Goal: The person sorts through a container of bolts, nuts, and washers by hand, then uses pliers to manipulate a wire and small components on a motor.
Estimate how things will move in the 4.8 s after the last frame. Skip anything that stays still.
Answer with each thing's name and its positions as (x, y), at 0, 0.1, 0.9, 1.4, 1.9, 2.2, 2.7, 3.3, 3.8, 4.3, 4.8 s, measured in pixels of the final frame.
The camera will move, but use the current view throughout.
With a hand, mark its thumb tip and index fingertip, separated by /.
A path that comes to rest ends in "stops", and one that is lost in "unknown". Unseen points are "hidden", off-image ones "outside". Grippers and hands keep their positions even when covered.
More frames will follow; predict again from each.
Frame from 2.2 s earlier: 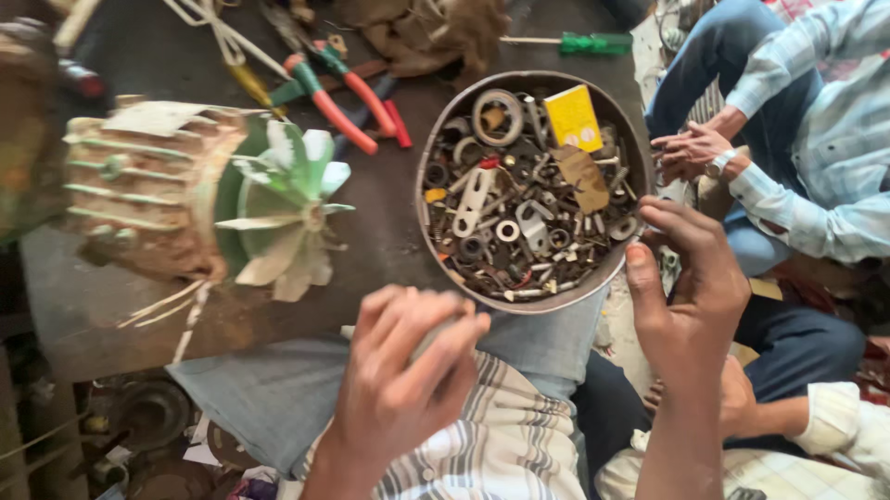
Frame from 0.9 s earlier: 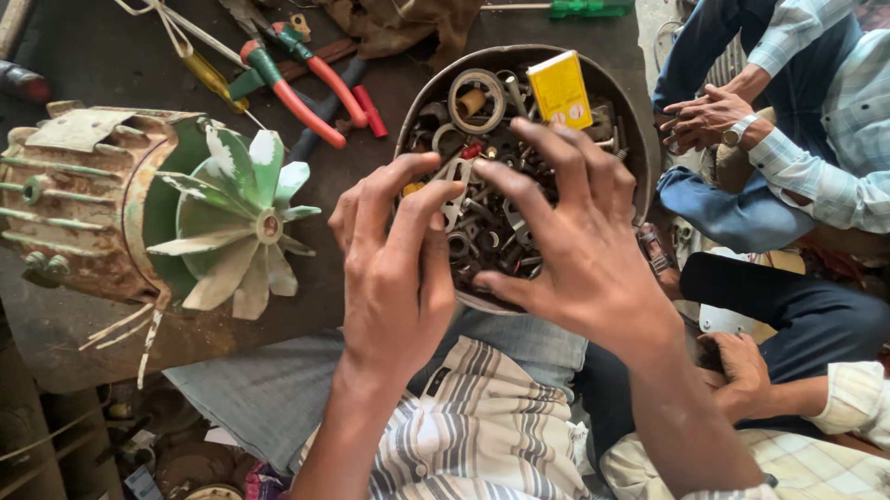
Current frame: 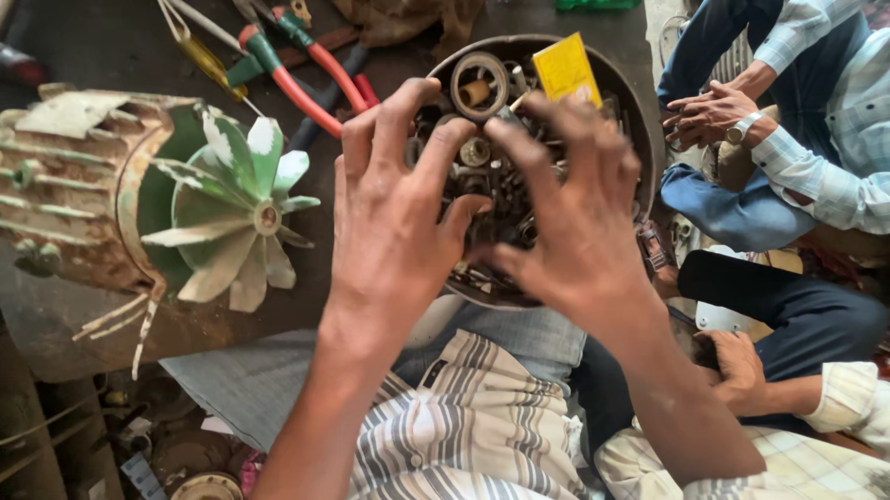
yellow matchbox: (566, 72) (562, 68) (564, 76) (566, 64) (558, 64) stops
small flat metal plate with holes: (522, 213) (522, 213) (522, 213) (522, 213) (522, 213) (522, 213) (522, 213) (545, 220) (564, 225) hidden hidden
left hand: (469, 208)/(464, 126) (482, 200)/(471, 124) (454, 240)/(490, 117) (432, 199)/(481, 123) (461, 218)/(489, 107) (441, 195)/(478, 111) (465, 234)/(481, 115) (483, 177)/(472, 107) (461, 164)/(475, 111) (474, 159)/(470, 112) (476, 163)/(466, 116)
right hand: (478, 263)/(495, 121) (479, 241)/(506, 113) (489, 266)/(511, 148) (564, 171)/(577, 132) (504, 249)/(523, 121) (493, 226)/(519, 117) (520, 199)/(536, 110) (500, 208)/(533, 102) (519, 210)/(537, 112) (545, 203)/(540, 113) (492, 225)/(526, 108)

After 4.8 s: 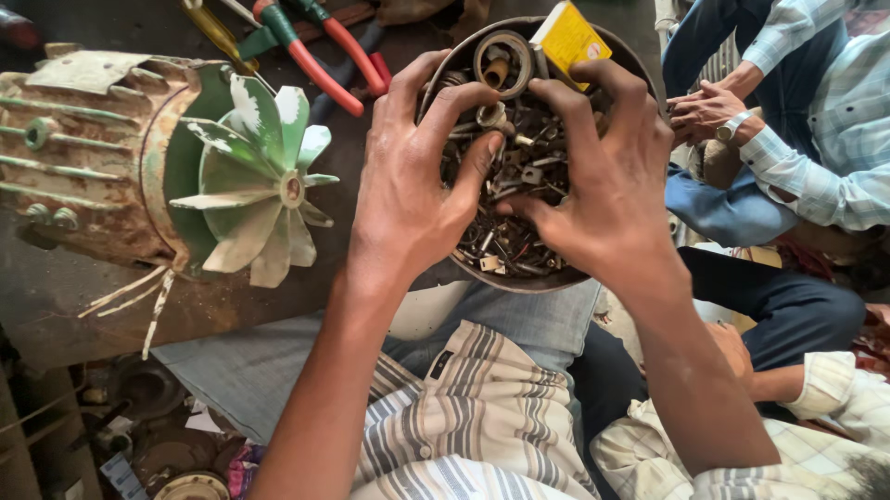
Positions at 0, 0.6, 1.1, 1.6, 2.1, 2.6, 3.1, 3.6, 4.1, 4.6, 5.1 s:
brown cardboard scrap: hidden hidden hidden (588, 142) (576, 166) (542, 187) (513, 205) stops
left hand: (491, 143)/(485, 93) (494, 148)/(479, 100) (496, 145)/(480, 95) (489, 144)/(472, 94) (489, 146)/(475, 100) (487, 148)/(475, 101) (496, 205)/(476, 92) (491, 208)/(482, 94) (491, 205)/(480, 96) (494, 207)/(483, 98) (456, 226)/(535, 108)
right hand: (501, 209)/(545, 88) (526, 227)/(572, 89) (541, 214)/(572, 94) (559, 202)/(590, 139) (474, 303)/(481, 249) (528, 245)/(542, 189) (560, 229)/(551, 203) (557, 211)/(567, 179) (547, 225)/(542, 192) (608, 209)/(627, 204) (542, 250)/(558, 189)

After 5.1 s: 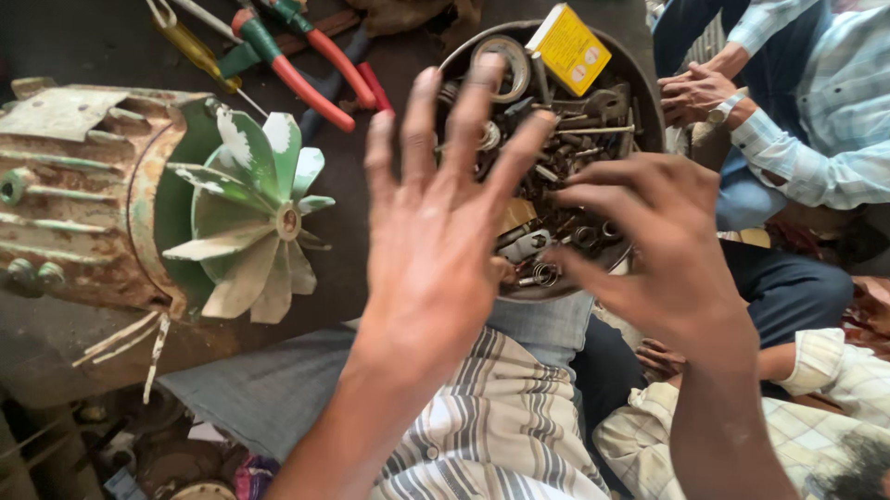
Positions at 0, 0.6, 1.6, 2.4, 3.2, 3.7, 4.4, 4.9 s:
small flat metal plate with holes: (526, 247) (571, 199) hidden (544, 155) (588, 130) (563, 144) (531, 162) (559, 218)
brown cardboard scrap: (517, 214) (502, 167) (506, 195) (499, 171) (474, 154) (457, 142) hidden hidden
left hand: (459, 234)/(538, 112) (497, 200)/(517, 108) (473, 211)/(521, 115) (508, 222)/(514, 119) (456, 183)/(492, 120) (492, 197)/(520, 115) (497, 203)/(461, 203) (481, 223)/(493, 177)
right hand: (550, 256)/(565, 194) (597, 216)/(594, 193) (555, 278)/(543, 254) (571, 162)/(575, 151) (609, 139)/(621, 125) (528, 232)/(527, 217) (559, 172)/(556, 157) (585, 214)/(575, 202)

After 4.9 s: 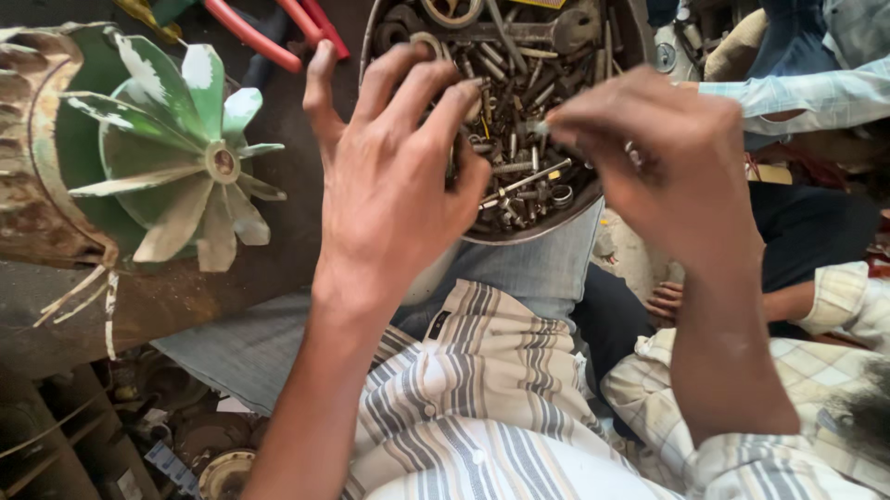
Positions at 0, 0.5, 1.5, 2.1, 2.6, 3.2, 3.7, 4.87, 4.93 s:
small flat metal plate with holes: (540, 128) hidden hidden hidden hidden hidden (560, 76) (568, 19) (528, 40)
thin grey rod: (506, 35) (506, 35) (506, 35) (506, 35) (506, 35) (506, 35) hidden outside outside
small rusty spanner: (498, 31) (498, 31) (498, 31) (498, 31) (498, 31) (519, 58) hidden hidden hidden
left hand: (459, 147)/(466, 92) (475, 157)/(468, 123) (463, 154)/(448, 106) (450, 158)/(445, 118) (450, 157)/(443, 128) (453, 153)/(447, 124) (472, 147)/(493, 122) (498, 119)/(468, 72) (495, 122)/(466, 77)
right hand: (570, 126)/(556, 109) (557, 171)/(528, 143) (521, 113)/(472, 73) (553, 126)/(502, 97) (551, 62)/(545, 34) (564, 58)/(543, 32) (584, 78)/(589, 57) (590, 6)/outside (561, 25)/(567, 7)

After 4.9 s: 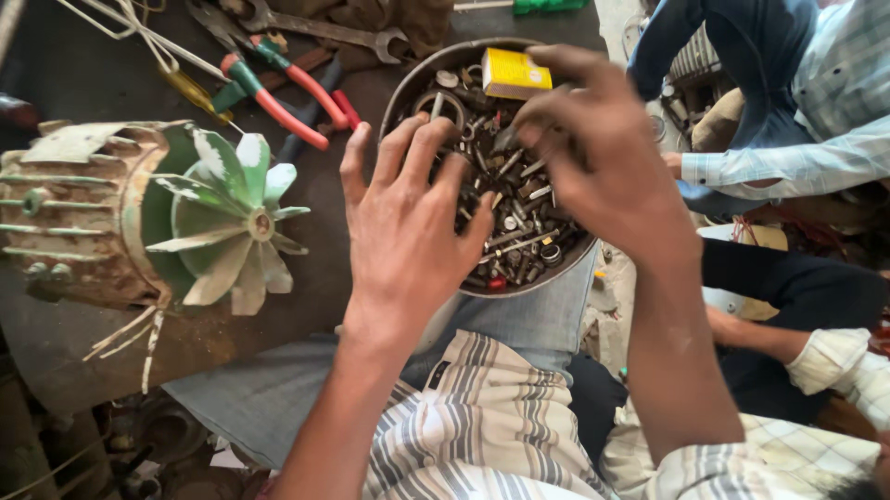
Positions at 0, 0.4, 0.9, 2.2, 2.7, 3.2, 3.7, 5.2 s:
yellow matchbox: (516, 74) (503, 69) hidden (286, 2) stops
small flat metal plate with holes: (509, 137) (498, 138) hidden (538, 168) (568, 153) (565, 151) (558, 148) (497, 221)
thin grey rod: (437, 107) (425, 104) hidden (470, 178) (500, 177) (412, 117) (403, 122) hidden
left hand: (485, 198)/(460, 162) (477, 195)/(456, 158) (476, 195)/(450, 142) (477, 228)/(440, 119) (481, 195)/(486, 162) (421, 96)/(428, 85) (396, 110)/(408, 98) (425, 168)/(445, 124)
right hand: (535, 126)/(539, 114) (521, 121)/(510, 101) outside (570, 172)/(558, 156) (592, 158)/(591, 158) (591, 155)/(592, 152) (585, 154)/(585, 151) (522, 229)/(515, 209)

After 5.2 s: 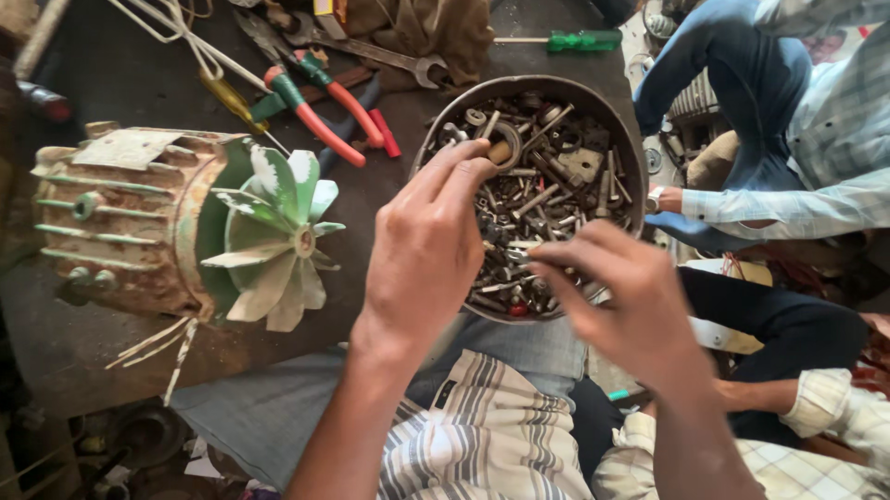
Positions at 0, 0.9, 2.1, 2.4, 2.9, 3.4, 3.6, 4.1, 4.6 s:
small flat metal plate with holes: (524, 250) hidden (498, 283) (551, 197) (502, 264) (540, 289) (522, 235) (523, 306) (555, 233)
left hand: (462, 196)/(487, 156) (364, 232)/(428, 215) (434, 293)/(435, 247) (435, 293)/(439, 253) (434, 290)/(444, 257) (443, 297)/(450, 261) (443, 297)/(450, 263) stops
right hand: (549, 259)/(544, 240) (462, 271)/(469, 258) (522, 293)/(518, 283) (568, 212)/(574, 209) (537, 263)/(529, 258) (562, 302)/(565, 289) (537, 249)/(542, 239) (546, 315)/(538, 301) (575, 243)/(573, 240)

